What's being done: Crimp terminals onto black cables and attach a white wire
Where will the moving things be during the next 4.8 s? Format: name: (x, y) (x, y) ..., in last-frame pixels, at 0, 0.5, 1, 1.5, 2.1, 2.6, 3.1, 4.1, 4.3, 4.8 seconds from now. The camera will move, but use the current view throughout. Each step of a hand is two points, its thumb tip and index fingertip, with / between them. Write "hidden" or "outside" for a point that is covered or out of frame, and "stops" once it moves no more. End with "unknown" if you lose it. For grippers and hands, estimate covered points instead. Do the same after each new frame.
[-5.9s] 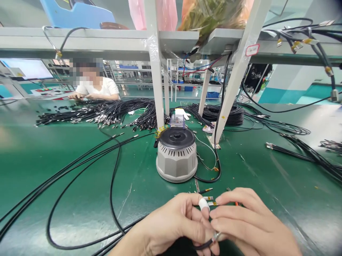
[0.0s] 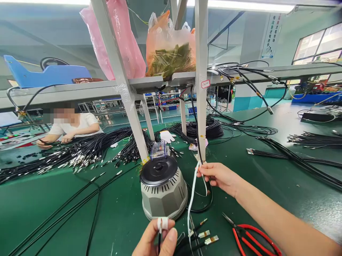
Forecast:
black cable with metal connector: hidden (173, 236) (196, 226) (192, 225) (186, 223) (181, 222) (174, 223) (181, 225) stops
white wire with copper end: (192, 196) (214, 235) (234, 248) (263, 246) (251, 201) (225, 217) (209, 186) (223, 188) (225, 187) (225, 212)
right hand: (198, 170)/(196, 171) (203, 205)/(202, 206) (210, 233)/(211, 232) (235, 239)/(238, 235) (242, 172)/(234, 179) (213, 209)/(201, 184) (221, 185)/(211, 183) (203, 209)/(197, 208) (209, 202)/(202, 199) (215, 188)/(209, 180)

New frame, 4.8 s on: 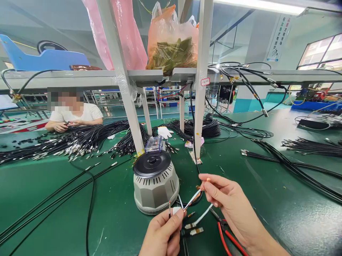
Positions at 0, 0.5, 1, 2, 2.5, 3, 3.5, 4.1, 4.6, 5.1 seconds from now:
black cable with metal connector: (170, 215) (172, 216) (174, 217) (187, 251) (179, 244) (182, 245) (184, 247) (185, 251) (181, 247) (186, 245)
white wire with copper end: (211, 206) (211, 206) (212, 206) outside (236, 245) (220, 222) (223, 227) outside outside outside
left hand: (185, 209)/(180, 224) (188, 210)/(184, 225) (189, 211)/(185, 224) (213, 239)/(198, 206) (200, 228)/(195, 214) (201, 229)/(193, 214) (202, 233)/(196, 217) (203, 237)/(201, 223) (200, 224)/(190, 212) (206, 243)/(198, 229)
right hand: (203, 183)/(199, 176) (208, 179)/(203, 168) (214, 174)/(208, 172) (201, 230)/(207, 233) (215, 219)/(212, 219) (216, 226)/(202, 231) (219, 229)/(202, 229) (212, 226)/(217, 241) (210, 223)/(206, 223) (219, 208)/(214, 214)

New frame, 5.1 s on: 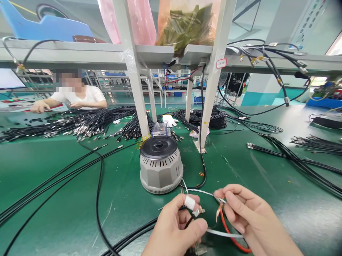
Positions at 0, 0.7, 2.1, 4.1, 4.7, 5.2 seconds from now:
black cable with metal connector: (190, 221) (193, 211) (194, 212) stops
white wire with copper end: (227, 235) (213, 249) (206, 252) (211, 248) (216, 250) (216, 252)
left hand: (209, 221)/(201, 209) (201, 212)/(198, 206) (192, 211)/(186, 219) unknown
right hand: (225, 192)/(218, 197) (206, 215)/(204, 215) (200, 211)/(197, 224) (200, 210)/(194, 213) (200, 208)/(195, 212) (200, 210)/(198, 213)

